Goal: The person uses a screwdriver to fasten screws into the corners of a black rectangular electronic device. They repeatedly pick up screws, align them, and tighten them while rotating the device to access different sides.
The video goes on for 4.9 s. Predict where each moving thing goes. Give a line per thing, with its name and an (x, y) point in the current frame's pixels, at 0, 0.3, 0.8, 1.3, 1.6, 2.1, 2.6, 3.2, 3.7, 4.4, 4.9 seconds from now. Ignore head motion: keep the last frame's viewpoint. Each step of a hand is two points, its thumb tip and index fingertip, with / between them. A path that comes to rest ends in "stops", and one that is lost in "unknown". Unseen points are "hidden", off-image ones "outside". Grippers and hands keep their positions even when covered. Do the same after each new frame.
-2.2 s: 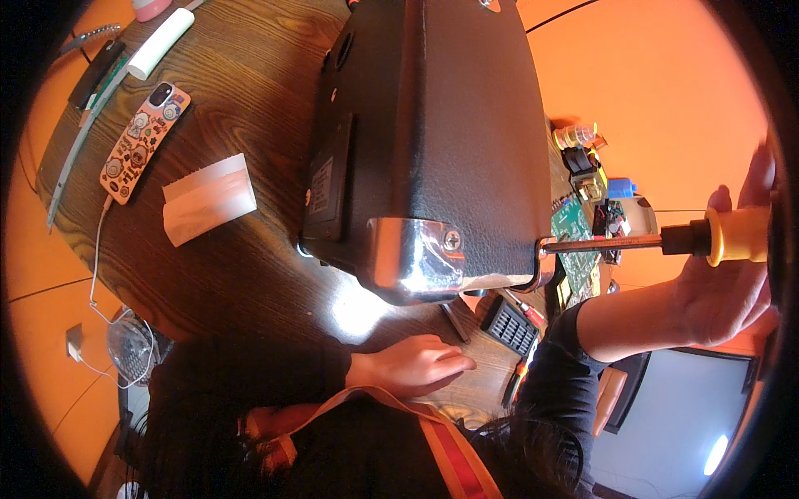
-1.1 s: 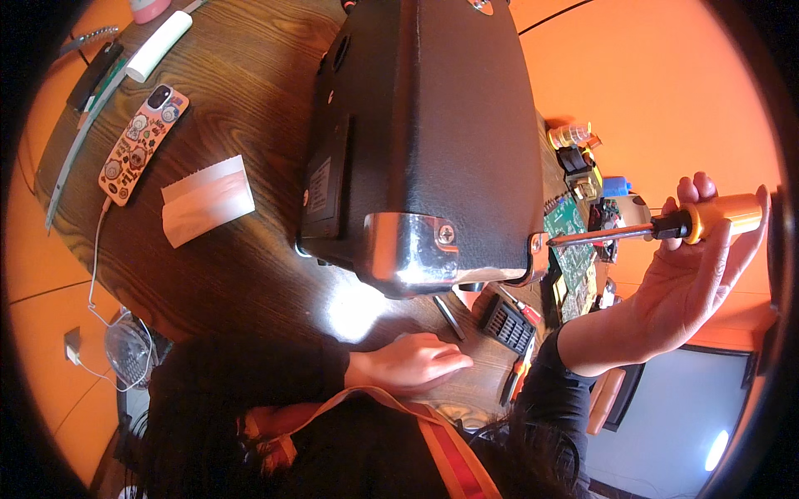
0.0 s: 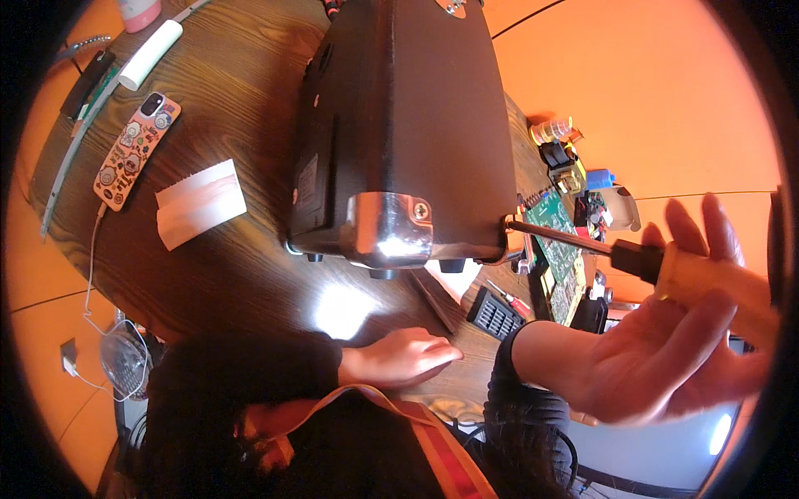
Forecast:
yellow-handled screwdriver: (655, 266) (673, 130) (508, 137) (516, 152) (514, 153) (541, 186) (536, 196) (534, 195) (542, 257) (433, 316) (383, 320)
black rectangular speaker: (406, 137) (406, 137) (406, 137) (406, 137) (406, 137) (424, 93) (414, 112) (414, 117) (439, 202) (447, 147) (455, 179)
left hand: (445, 365)/(458, 356) (441, 366)/(457, 354) (438, 357)/(457, 346) (420, 289)/(443, 316) (417, 233)/(401, 234) (407, 210)/(410, 206) (383, 235)/(374, 231) (383, 241)/(367, 236) (253, 208)/(183, 137) outside (638, 78)/(544, 47)
right hand: (737, 300)/(760, 269) (717, 158)/(734, 152) (550, 124)/(553, 110) (542, 149)/(529, 140) (536, 148)/(519, 142) (559, 180)/(547, 171) (556, 183)/(543, 170) (552, 182)/(539, 168) (558, 227)/(532, 212) (389, 308)/(435, 287) (354, 326)/(399, 273)

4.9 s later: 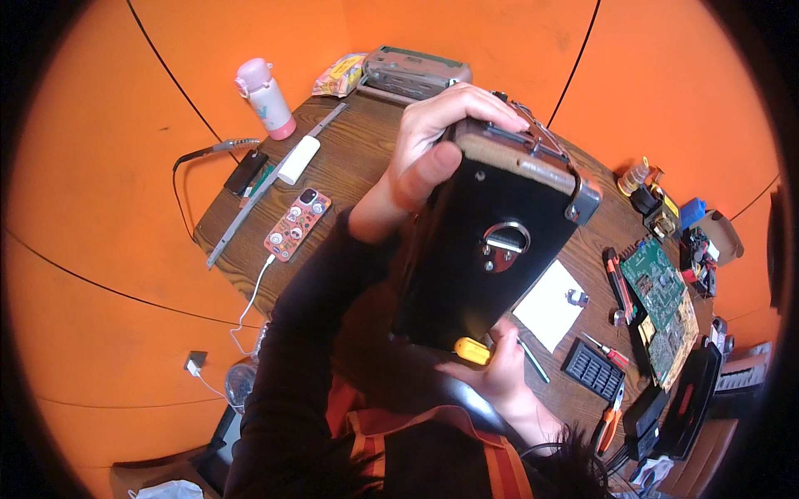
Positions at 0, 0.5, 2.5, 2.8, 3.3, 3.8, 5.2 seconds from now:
yellow-handled screwdriver: (471, 351) (526, 294) (566, 365) (596, 379) (618, 352) (573, 327) (652, 305)
black rectangular speaker: (484, 231) (489, 212) (490, 177) stops
chrome corner protector: (577, 298) (577, 298) (541, 350) (583, 350) (595, 293) (537, 264) (492, 230)
left hand: (437, 162)/(507, 130) (485, 255)/(498, 163) (514, 380)/(524, 374) (510, 292)/(519, 285) (506, 313)/(506, 312) (515, 293)/(514, 236) (501, 255)/(499, 222)
right hand: (449, 355)/(484, 313) (487, 304)/(520, 244) (517, 387)/(542, 321) (543, 384)/(591, 326) (549, 314)/(594, 266) (520, 290)/(553, 237) (640, 297)/(645, 296)

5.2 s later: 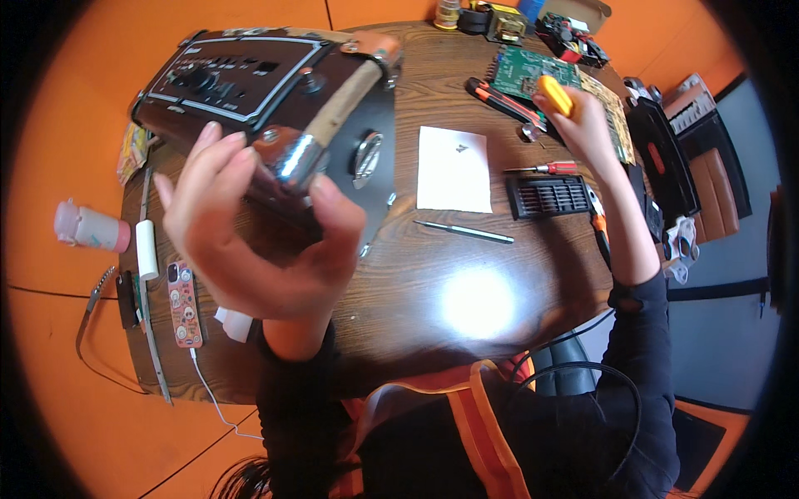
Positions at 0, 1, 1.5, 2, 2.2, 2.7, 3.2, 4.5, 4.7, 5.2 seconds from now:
yellow-handled screwdriver: (554, 96) (543, 130) (547, 128) (545, 126) (544, 127) (556, 116) (453, 276) (445, 273) stops
chrome corner protector: (287, 156) (318, 156) (324, 157) (325, 165) (324, 162) (328, 152) stops
left hand: (299, 174)/(243, 144) (349, 172)/(280, 138) (350, 173)/(289, 141) (354, 162)/(278, 111) (357, 161)/(260, 98) (352, 170)/(279, 90) (357, 176)/(291, 82) (349, 196)/(312, 146) (342, 195)/(313, 163) (339, 194)/(305, 160)
right hand: (535, 98)/(540, 94) (546, 143)/(553, 142) (550, 138)/(559, 140) (546, 135)/(558, 139) (545, 137)/(557, 140) (532, 124)/(542, 118) (393, 213)/(403, 203) (398, 220)/(410, 208) (400, 219)/(410, 211) unknown

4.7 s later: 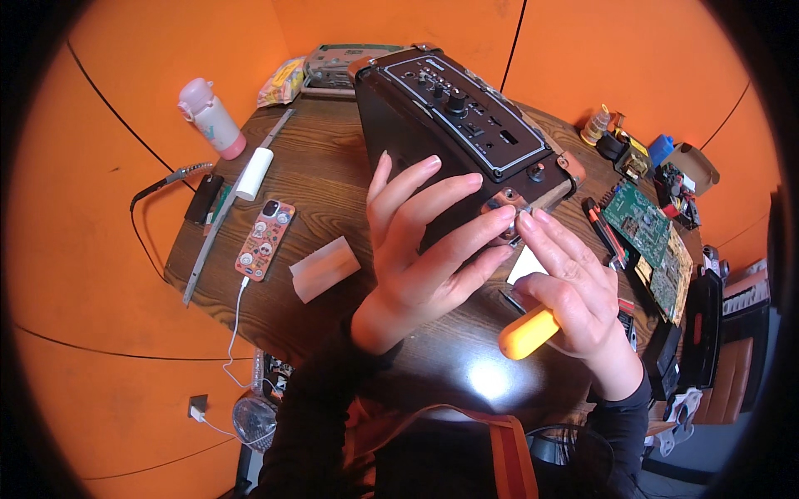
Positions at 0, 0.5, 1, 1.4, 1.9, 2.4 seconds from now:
left hand: (494, 245)/(504, 217) (493, 243)/(500, 212) (496, 245)/(505, 212) (494, 241)/(497, 198) (497, 250)/(502, 199) (491, 251)/(480, 196)

